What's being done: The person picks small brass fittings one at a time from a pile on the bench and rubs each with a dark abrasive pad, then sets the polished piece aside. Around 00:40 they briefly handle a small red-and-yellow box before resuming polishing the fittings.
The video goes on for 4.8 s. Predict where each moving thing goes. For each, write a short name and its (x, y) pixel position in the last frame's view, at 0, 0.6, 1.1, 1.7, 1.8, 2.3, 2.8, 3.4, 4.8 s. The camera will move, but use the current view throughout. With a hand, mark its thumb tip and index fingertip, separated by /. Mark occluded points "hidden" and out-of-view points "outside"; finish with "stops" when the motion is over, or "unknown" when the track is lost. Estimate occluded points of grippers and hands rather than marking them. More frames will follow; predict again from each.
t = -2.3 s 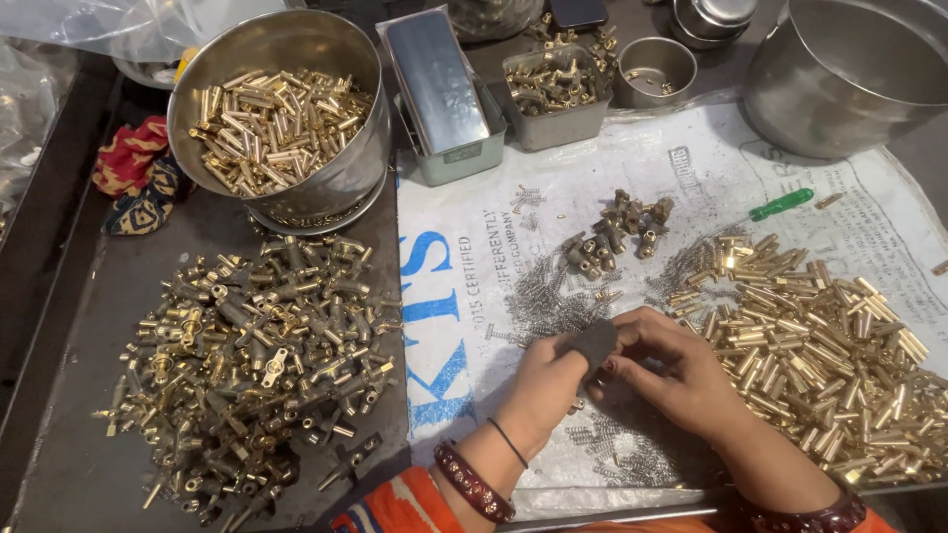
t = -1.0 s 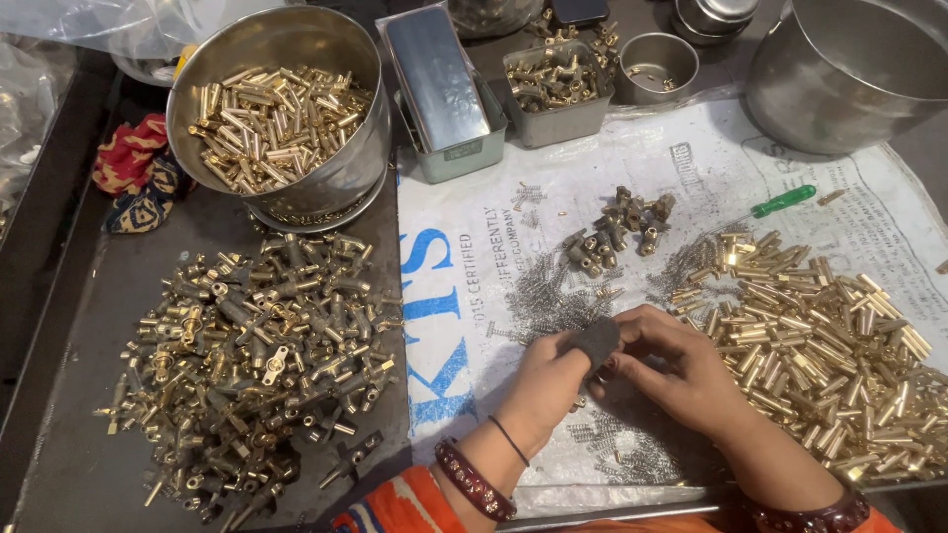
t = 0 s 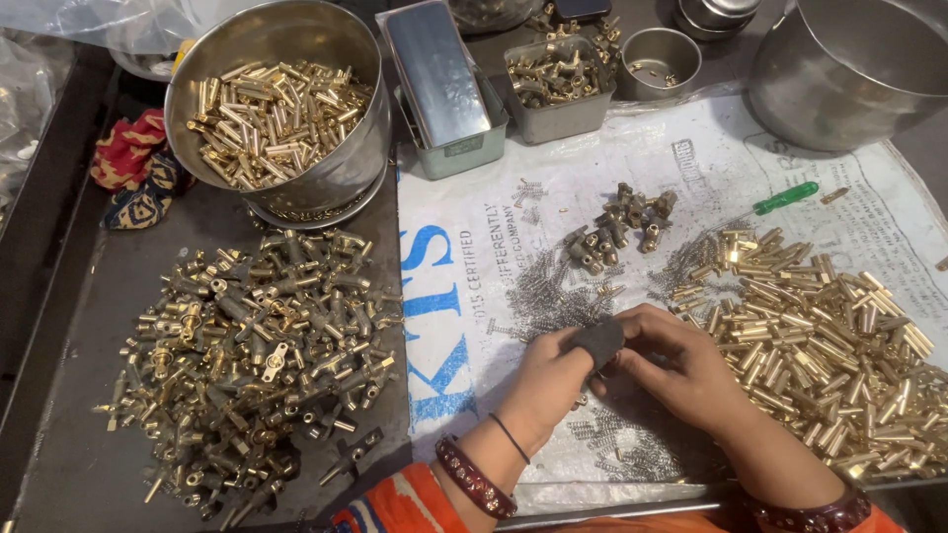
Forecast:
brass fitting: (604, 370) (606, 371) (605, 371) (606, 370) (606, 370) (610, 362) (646, 218) hidden hidden
left hand: (601, 343)/(610, 357) (604, 341)/(613, 356) (602, 343)/(611, 356) (601, 343)/(612, 358) (600, 342)/(612, 355) (601, 338)/(613, 351) (604, 354)/(626, 347) (609, 350)/(631, 352) (279, 338)/(245, 286)
right hand: (621, 357)/(616, 344) (619, 354)/(610, 342) (619, 354)/(610, 343) (619, 357)/(611, 343) (621, 357)/(610, 344) (623, 353)/(611, 340) (640, 231)/(642, 209) (570, 273)/(576, 236) (648, 344)/(640, 296)

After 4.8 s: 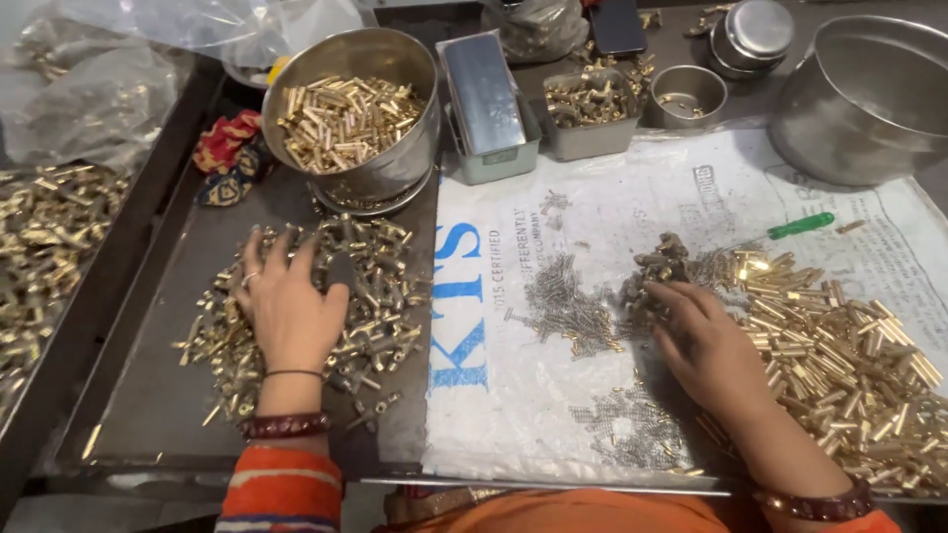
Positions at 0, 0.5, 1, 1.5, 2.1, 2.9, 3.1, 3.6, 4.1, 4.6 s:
dark abrasive pad: hidden (624, 431) (586, 405) (584, 420) (626, 379) (632, 389) (631, 388) (613, 364) (613, 387) (619, 386)
brass fitting: hidden hidden (579, 387) (582, 397) (621, 358) (628, 370) (630, 369) (602, 346) (614, 371) (616, 367)
left hand: (335, 289)/(314, 243) (631, 435)/(640, 402) (595, 424)/(602, 387) (585, 422)/(600, 391) (616, 389)/(628, 345) (620, 391)/(638, 362) (635, 392)/(651, 366) (617, 375)/(635, 349) (614, 387)/(632, 364) (607, 394)/(629, 363)
right hand: (656, 334)/(652, 289) (663, 330)/(665, 305) (700, 363)/(692, 349) (661, 392)/(659, 380) (669, 377)/(664, 354) (678, 358)/(668, 341) (654, 370)/(649, 353) (729, 333)/(735, 319) (715, 330)/(722, 318) (675, 339)/(662, 326)

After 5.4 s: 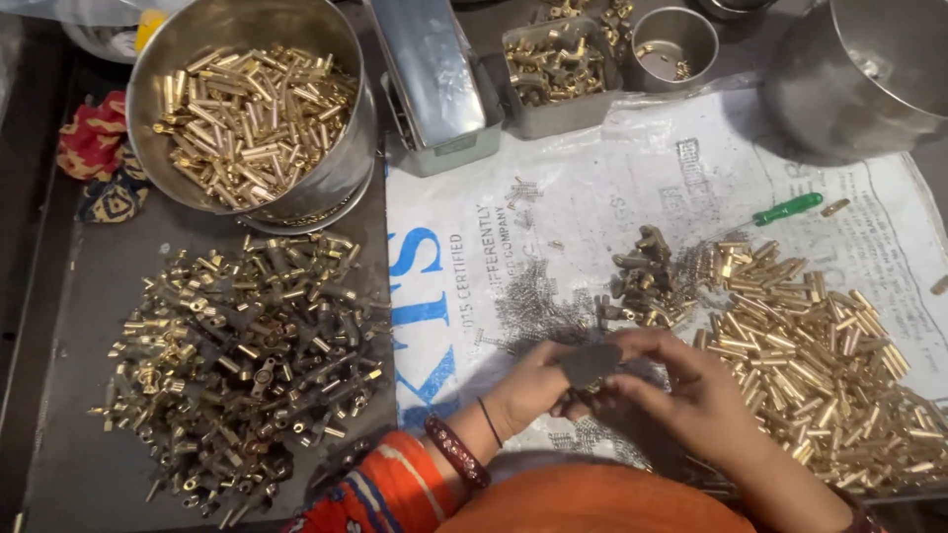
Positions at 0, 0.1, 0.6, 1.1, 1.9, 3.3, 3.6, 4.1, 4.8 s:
dark abrasive pad: (588, 364) (582, 357) (560, 326) (572, 335) (588, 392) (598, 392) (599, 391) (618, 400) (610, 415)
brass fitting: (587, 394) (585, 382) (577, 359) (577, 369) hidden hidden hidden hidden hidden
brass fitting: hidden hidden hidden hidden hidden (583, 371) (581, 370) (621, 378) (613, 396)
left hand: (598, 369)/(607, 390) (593, 366)/(604, 389) (567, 310)/(593, 372) (574, 334)/(593, 359) (584, 392)/(616, 370) (591, 392)/(607, 370) (603, 391)/(610, 372) (627, 402)/(637, 368) (600, 418)/(637, 401)
right hand: (625, 384)/(614, 353) (655, 351)/(650, 319) (616, 406)/(612, 380) (604, 369)/(607, 348) (654, 334)/(667, 312) (613, 361)/(605, 344) (616, 377)/(601, 358) (700, 354)/(708, 327) (629, 327)/(623, 307)

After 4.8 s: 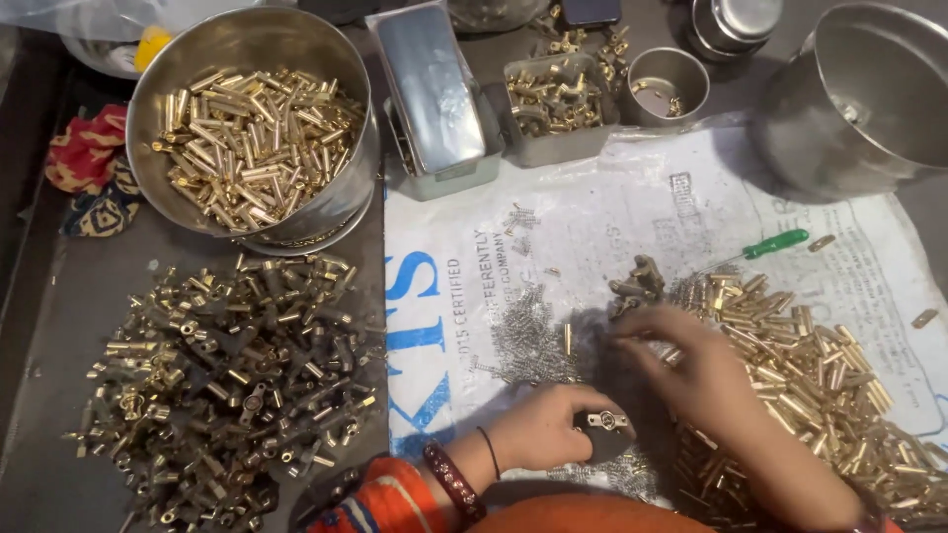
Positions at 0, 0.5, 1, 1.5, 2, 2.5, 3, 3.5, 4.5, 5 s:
dark abrasive pad: (604, 440) (593, 425) (596, 417) (593, 419) (578, 400) (583, 409) (567, 372) (565, 370) (589, 414) (551, 405)
brass fitting: (607, 420) (596, 408) (592, 396) (587, 396) (568, 428) (569, 432) (568, 409) (563, 411) hidden hidden
brass pin: hidden (624, 328) (615, 379) hidden hidden hidden hidden hidden hidden hidden
left hand: (595, 443)/(631, 425) (589, 436)/(619, 422) (585, 424)/(613, 400) (585, 424)/(607, 405) (591, 408)/(593, 426) (594, 409)/(603, 423) (582, 372)/(595, 406) (567, 364)/(586, 390) (597, 410)/(611, 424) (563, 396)/(559, 356)
right hand: (624, 352)/(618, 332) (646, 336)/(638, 317) (637, 377)/(628, 354) (609, 395)/(607, 377) (619, 401)/(613, 385) (651, 369)/(652, 350) (623, 416)/(613, 396) (597, 419)/(605, 393) (625, 354)/(631, 323) (619, 355)/(625, 337)

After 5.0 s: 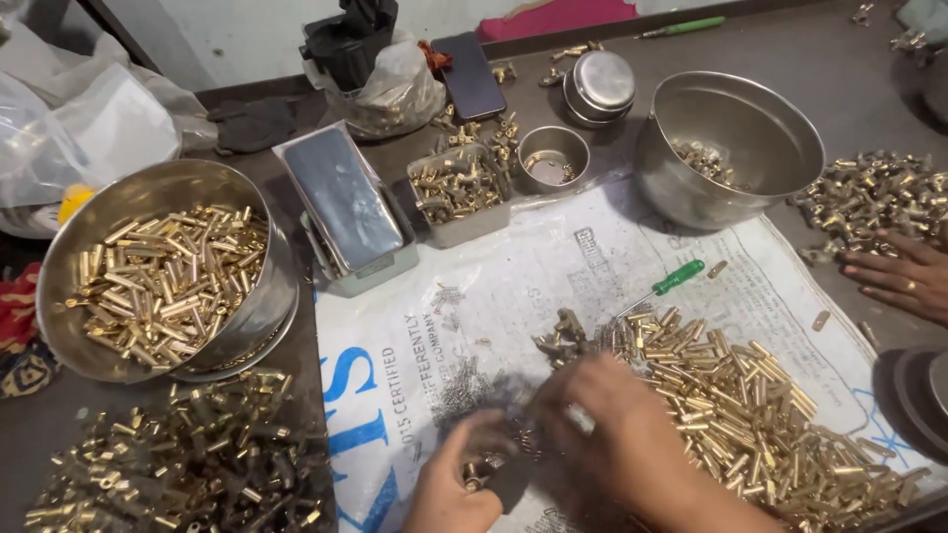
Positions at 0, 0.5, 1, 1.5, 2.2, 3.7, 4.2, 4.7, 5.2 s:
dark abrasive pad: (507, 481) (475, 471) (485, 460) (496, 450) hidden (568, 497) (556, 486) (550, 480) (560, 497)
brass fitting: (477, 471) (451, 464) hidden hidden (543, 475) (558, 479) (543, 464) (542, 461) (540, 477)
left hand: (516, 469)/(508, 428) (477, 460)/(467, 433) (522, 481)/(523, 455) (493, 448)/(518, 436) (542, 478)/(550, 463) (568, 507)/(577, 462) (549, 486)/(560, 461) (551, 486)/(558, 458) (549, 496)/(555, 460)
right hand: (546, 422)/(547, 404) (620, 464)/(602, 425) (613, 465)/(606, 441) (610, 471)/(613, 445) (585, 472)/(590, 462) (689, 363)/(686, 347) (675, 367)/(672, 351) (583, 462)/(568, 441) (577, 450)/(565, 439)

